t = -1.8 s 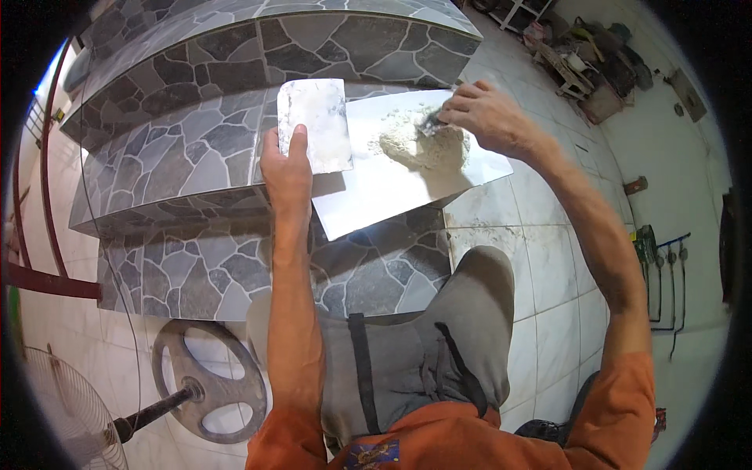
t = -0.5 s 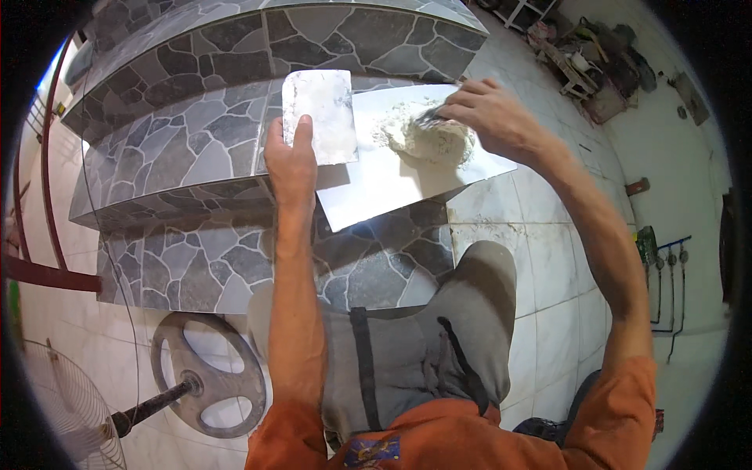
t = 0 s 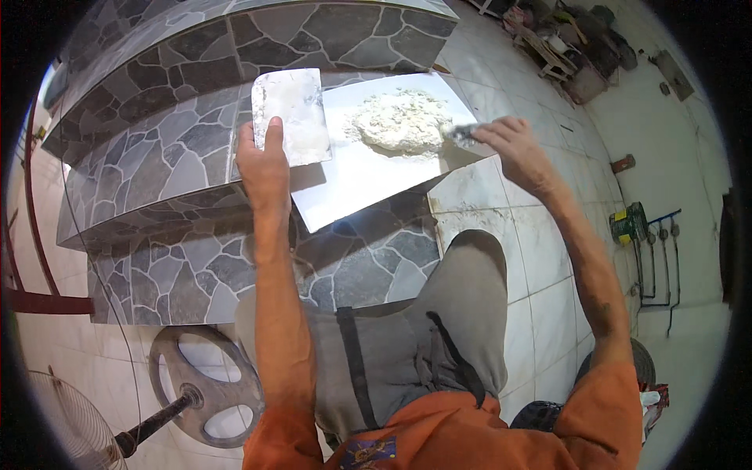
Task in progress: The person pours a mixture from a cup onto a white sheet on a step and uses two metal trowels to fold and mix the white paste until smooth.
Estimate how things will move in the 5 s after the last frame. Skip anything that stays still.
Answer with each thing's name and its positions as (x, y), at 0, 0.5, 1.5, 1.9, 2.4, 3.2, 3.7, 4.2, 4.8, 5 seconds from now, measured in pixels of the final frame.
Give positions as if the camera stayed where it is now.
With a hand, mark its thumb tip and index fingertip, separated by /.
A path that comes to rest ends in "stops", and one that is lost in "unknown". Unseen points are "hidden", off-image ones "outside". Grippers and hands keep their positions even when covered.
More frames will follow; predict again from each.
dark shiny metal trowel: (466, 134) (450, 143) (408, 139) (433, 120) (428, 106) (417, 88) (412, 90) (387, 115) (380, 117) (391, 100)
right hand: (501, 145)/(477, 132) (481, 154)/(460, 140) (437, 142)/(420, 132) (456, 120)/(435, 115) (459, 107)/(441, 101) (438, 100)/(422, 97) (425, 102)/(410, 96) (416, 110)/(396, 110) (417, 108)/(392, 109) (422, 95)/(397, 98)

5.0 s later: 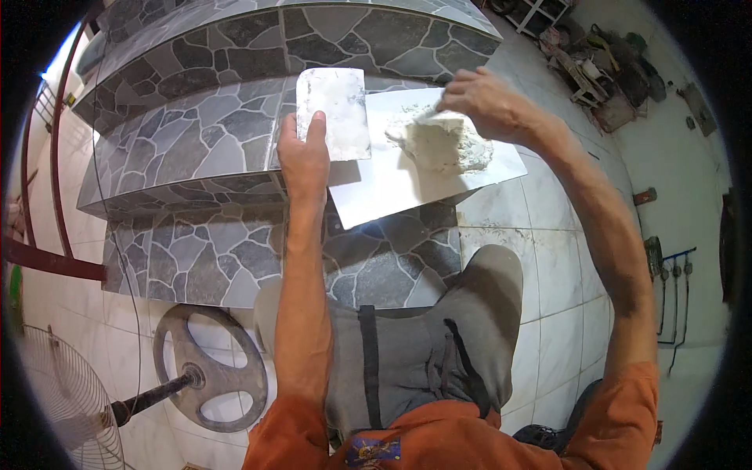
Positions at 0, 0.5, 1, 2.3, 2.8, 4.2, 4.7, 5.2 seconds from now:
paste-coated white metal trowel: (334, 114) (339, 115) (363, 111) (448, 96) (471, 91) (442, 78) (421, 88) (457, 100)
dark shiny metal trowel: (435, 112) (521, 148) (492, 166) (484, 135) (480, 123) (460, 105) (503, 160) (470, 133)
left hand: (318, 115)/(317, 115) (320, 113)/(317, 114) (356, 111)/(338, 104) (444, 93)/(431, 73) (469, 107)/(456, 91) (446, 94)/(430, 83) (415, 92)/(403, 75) (449, 110)/(438, 90)
right hand: (463, 111)/(440, 110) (529, 138)/(525, 137) (501, 157)/(498, 163) (489, 125)/(487, 128) (483, 110)/(477, 112) (463, 93)/(457, 91) (514, 149)/(510, 152) (483, 122)/(476, 126)

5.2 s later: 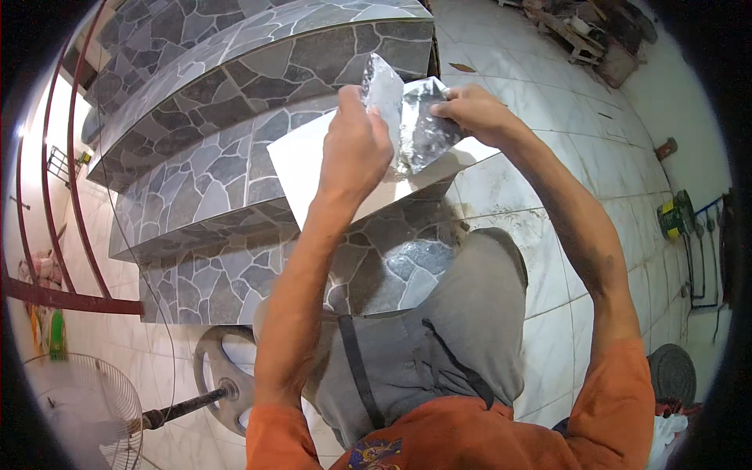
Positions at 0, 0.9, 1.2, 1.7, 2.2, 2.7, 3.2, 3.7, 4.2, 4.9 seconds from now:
paste-coated white metal trowel: (382, 100) (362, 98) (392, 108) (353, 108) (368, 106) (339, 111) (338, 117) (339, 109) (326, 115) (327, 109)
dark shiny metal trowel: (425, 125) (426, 170) (414, 140) (471, 127) (428, 123) (444, 117) (418, 150) (428, 104) (413, 107) (423, 93)
left hand: (375, 113)/(361, 97) (345, 109)/(336, 90) (376, 120)/(369, 98) (343, 118)/(332, 101) (362, 118)/(348, 100) (338, 123)/(323, 109) (330, 131)/(320, 113) (338, 127)/(325, 112) (316, 125)/(301, 112) (333, 124)/(317, 116)
right hand: (434, 110)/(432, 115) (438, 155)/(437, 158) (421, 123)/(421, 125) (473, 112)/(473, 114) (431, 109)/(431, 111) (448, 104)/(445, 106) (424, 130)/(423, 137) (435, 92)/(434, 95) (409, 94)/(409, 84) (428, 79)/(421, 74)

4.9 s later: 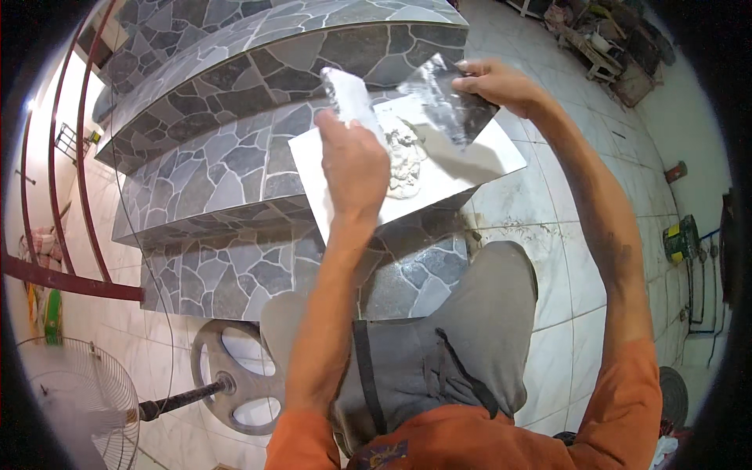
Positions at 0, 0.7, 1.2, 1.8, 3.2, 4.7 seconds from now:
paste-coated white metal trowel: (353, 108) (304, 154) (296, 151) (281, 177) (323, 138) (378, 59)
dark shiny metal trowel: (448, 101) (393, 101) (394, 142) (389, 96) (445, 122) (442, 238)
left hand: (357, 125)/(340, 114) (293, 164)/(284, 153) (285, 162)/(273, 154) (269, 188)/(263, 180) (314, 146)/(303, 134) (352, 71)/(343, 56)
right hand: (454, 87)/(447, 82) (387, 91)/(381, 76) (431, 129)/(409, 137) (390, 83)/(380, 73) (476, 132)/(450, 123) (450, 249)/(450, 244)

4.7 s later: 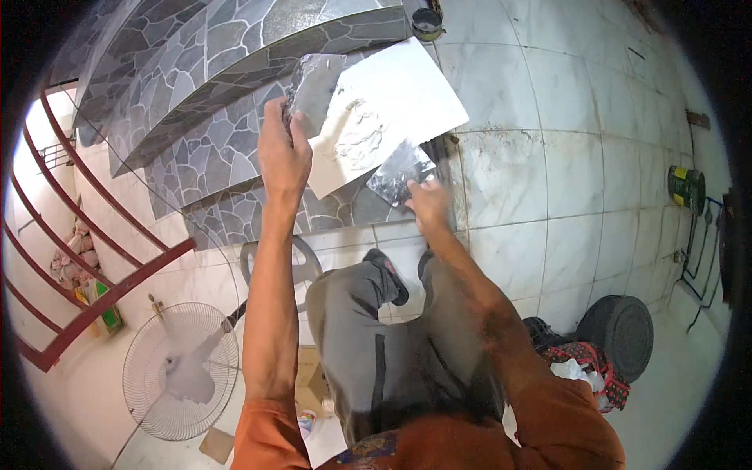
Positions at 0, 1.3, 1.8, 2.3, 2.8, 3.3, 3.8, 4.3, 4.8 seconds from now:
paste-coated white metal trowel: (314, 94) (360, 105) (333, 81) (296, 92) (268, 91) (271, 87) (267, 96) (265, 94) (255, 104)
dark shiny metal trowel: (401, 174) (383, 134) (407, 128) (404, 126) (405, 118) (405, 110) (384, 91) (369, 97) (381, 88)
left hand: (297, 117)/(287, 103) (340, 123)/(338, 107) (320, 106)/(316, 88) (282, 104)/(275, 96) (257, 98)/(255, 92) (259, 95)/(254, 89) (252, 99)/(247, 95) (250, 97)/(246, 94) (236, 103)/(233, 99)
right hand: (406, 184)/(408, 176) (386, 135)/(388, 137) (418, 125)/(419, 124) (410, 145)/(402, 126) (411, 138)/(400, 120) (411, 129)/(398, 116) (392, 110)/(387, 104) (381, 114)/(370, 109) (390, 105)/(387, 102)

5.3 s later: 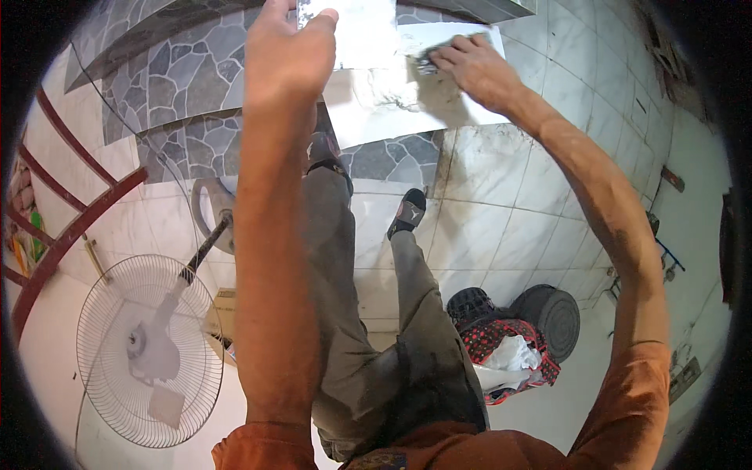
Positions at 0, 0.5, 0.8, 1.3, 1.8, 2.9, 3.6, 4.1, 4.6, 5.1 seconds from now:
paste-coated white metal trowel: (349, 23) (344, 25) (331, 33) (337, 36) (354, 42) (385, 40) (414, 61) (459, 84) (418, 48) (443, 68)
dark shiny metal trowel: (447, 54) (416, 46) (439, 46) (436, 56) (448, 83) (470, 73) (462, 137) (447, 111) (486, 116) (443, 103)
left hand: (328, 9)/(306, 2) (324, 9)/(309, 5) (309, 16)/(296, 8) (313, 22)/(301, 11) (329, 21)/(312, 11) (364, 14)/(348, 3) (395, 69)/(385, 48) (441, 87)/(439, 71) (403, 60)/(396, 42) (428, 76)/(419, 57)
right hand: (456, 77)/(439, 62) (420, 73)/(415, 67) (440, 71)/(435, 66) (443, 82)/(429, 67) (460, 115)/(438, 92) (477, 97)/(462, 85) (474, 133)/(474, 135) (448, 107)/(443, 104) (495, 117)/(491, 114) (455, 100)/(451, 97)

